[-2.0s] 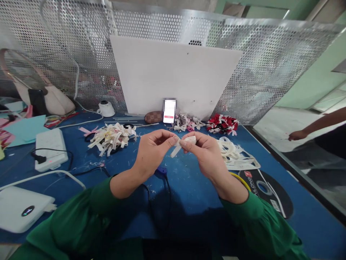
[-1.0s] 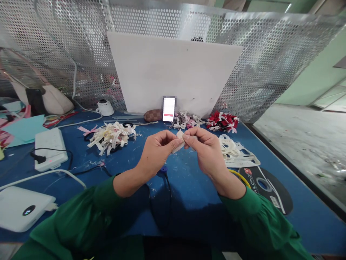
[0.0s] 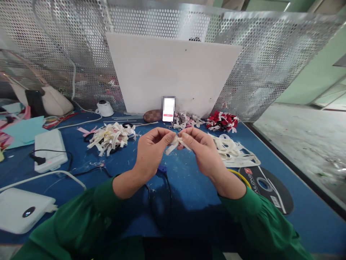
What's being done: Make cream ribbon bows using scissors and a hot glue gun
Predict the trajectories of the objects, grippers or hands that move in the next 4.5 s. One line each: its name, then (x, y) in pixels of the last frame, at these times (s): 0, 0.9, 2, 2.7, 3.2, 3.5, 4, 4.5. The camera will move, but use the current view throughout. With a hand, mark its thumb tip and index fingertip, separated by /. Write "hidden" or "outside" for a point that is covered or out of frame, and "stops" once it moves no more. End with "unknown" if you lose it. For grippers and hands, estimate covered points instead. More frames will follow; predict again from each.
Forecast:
cream ribbon bow: (176, 142) (179, 138) (175, 133) (176, 137) (176, 137) (174, 134) stops
right hand: (180, 135)/(179, 138) (181, 134)/(182, 138) (176, 137)/(180, 147) (168, 143)/(169, 153) (168, 144)/(170, 148) (171, 143)/(172, 142) (176, 140)/(172, 142) (177, 145)/(174, 152)

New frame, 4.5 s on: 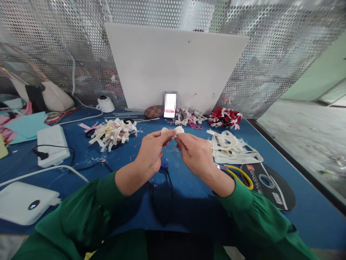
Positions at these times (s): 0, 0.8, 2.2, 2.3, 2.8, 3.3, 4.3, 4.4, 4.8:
cream ribbon bow: (175, 131) (178, 130) (142, 151) (144, 153) (155, 160) stops
blue hot glue gun: (163, 165) (163, 165) (162, 153) (177, 146) (181, 176) stops
left hand: (180, 130)/(173, 136) (176, 123)/(172, 133) (144, 148)/(144, 153) (144, 149)/(147, 155) (155, 156)/(156, 166) (156, 157)/(162, 161) (157, 159)/(160, 165) stops
right hand: (179, 141)/(176, 148) (180, 137)/(180, 147) (167, 157)/(169, 156) (176, 151)/(177, 152) (175, 184)/(172, 181) (172, 185)/(171, 183) (173, 184)/(174, 187) stops

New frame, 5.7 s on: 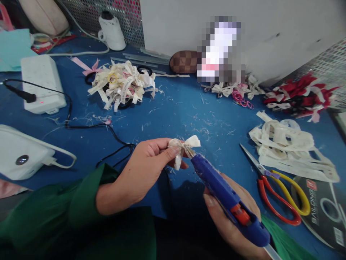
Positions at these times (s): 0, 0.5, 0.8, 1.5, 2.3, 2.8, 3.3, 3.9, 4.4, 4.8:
cream ribbon bow: (183, 147) (182, 147) (182, 146) (183, 147) (185, 151) (182, 147) (182, 147) (178, 138) (222, 122) (226, 109)
blue hot glue gun: (227, 196) (226, 198) (227, 198) (232, 187) (238, 187) (235, 187) (284, 215) (223, 152) (203, 163) (203, 163)
left hand: (185, 146)/(191, 155) (184, 145)/(191, 156) (183, 146)/(190, 156) (184, 147)/(189, 156) (182, 150)/(190, 147) (183, 147)/(188, 156) (181, 147)/(188, 154) (178, 140)/(182, 143) (217, 126)/(228, 130) (223, 115)/(233, 117)
right hand: (207, 191)/(212, 202) (205, 192)/(214, 205) (206, 191)/(214, 204) (211, 187)/(207, 200) (215, 186)/(209, 200) (211, 186)/(206, 201) (265, 231)/(232, 218) (206, 155)/(211, 157) (266, 113)/(261, 113) (253, 104)/(248, 104)

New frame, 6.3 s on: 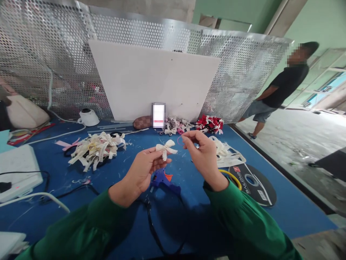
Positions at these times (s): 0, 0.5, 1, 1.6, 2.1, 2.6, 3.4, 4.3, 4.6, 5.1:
cream ribbon bow: (165, 148) (165, 147) (169, 150) (170, 150) (170, 150) (171, 152) (173, 151) (172, 152) (173, 151) (176, 154)
pink hair elastic: (181, 141) (170, 150) (171, 153) (171, 154) (172, 156) (170, 156) (169, 155) (168, 155) (168, 154) (172, 157)
left hand: (167, 150)/(170, 151) (168, 148)/(170, 147) (171, 151)/(175, 148) (172, 150)/(173, 152) (174, 155)/(171, 152) (170, 156)/(171, 156) (173, 153)/(173, 155) (171, 153)/(172, 155) (171, 152)/(171, 152) (174, 154)/(175, 153)
right hand: (185, 138)/(182, 138) (178, 147)/(175, 152) (176, 149)/(175, 153) (178, 151)/(176, 156) (178, 151)/(179, 156) (177, 151)/(178, 156) (178, 151)/(179, 153) (174, 150)/(178, 142) (182, 144)/(182, 135) (241, 177)/(237, 175)

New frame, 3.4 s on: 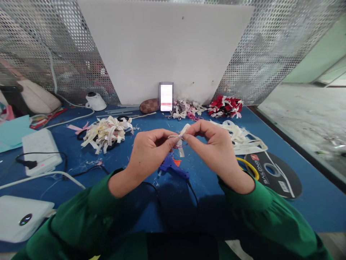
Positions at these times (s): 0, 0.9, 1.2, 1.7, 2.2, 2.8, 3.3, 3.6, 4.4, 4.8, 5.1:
cream ribbon bow: (181, 136) (180, 137) (181, 137) (185, 140) (187, 143) (189, 146) (190, 145) (189, 144) (179, 134) (166, 132) (175, 179)
pink hair elastic: (176, 141) (175, 141) (175, 140) (179, 143) (181, 146) (184, 149) (184, 149) (183, 148) (172, 138) (160, 136) (170, 184)
scissors with red and yellow handles: (245, 165) (245, 165) (245, 165) (245, 165) (245, 165) (215, 163) (209, 161) stops
loose bundle of long cream ribbon: (239, 136) (239, 136) (239, 136) (239, 136) (239, 136) (239, 136) (239, 136) (239, 136) (228, 134) (223, 134) (231, 135)
left hand: (181, 138)/(180, 140) (179, 138)/(179, 141) (179, 137)/(179, 138) (182, 140)/(183, 139) (184, 143)/(185, 142) (185, 145)/(188, 145) (186, 145)/(187, 145) (186, 144)/(186, 144) (176, 135)/(176, 134) (163, 133)/(164, 136) (171, 180)/(173, 182)
right hand: (187, 136)/(188, 139) (183, 136)/(187, 126) (193, 128)/(193, 117) (260, 167)/(256, 164) (241, 183)/(241, 181) (243, 174)/(243, 174) (220, 178)/(222, 186) (239, 161)/(234, 153) (238, 151)/(233, 150) (226, 132)/(223, 123) (207, 141)/(204, 138)

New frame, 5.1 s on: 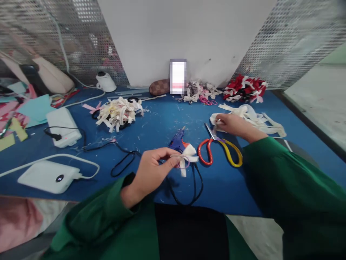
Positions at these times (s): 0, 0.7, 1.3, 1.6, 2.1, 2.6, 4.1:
cream ribbon bow: (185, 157) (176, 152) (163, 140) (162, 140) (156, 139) (160, 141) (164, 145)
blue hot glue gun: (178, 142) (178, 142) (178, 142) (181, 144) (166, 146) (178, 145) (178, 145)
pink hair elastic: (179, 160) (172, 156) (159, 145) (158, 144) (151, 143) (156, 145) (159, 148)
left hand: (181, 157)/(182, 159) (173, 153)/(174, 156) (159, 143)/(160, 143) (158, 142)/(160, 142) (153, 141)/(154, 140) (157, 143)/(158, 142) (162, 146)/(161, 145)
right hand: (218, 125)/(214, 123) (225, 147)/(227, 145) (239, 143)/(236, 142) (198, 156)/(201, 152) (178, 165)/(179, 167) (205, 158)/(212, 154) unknown

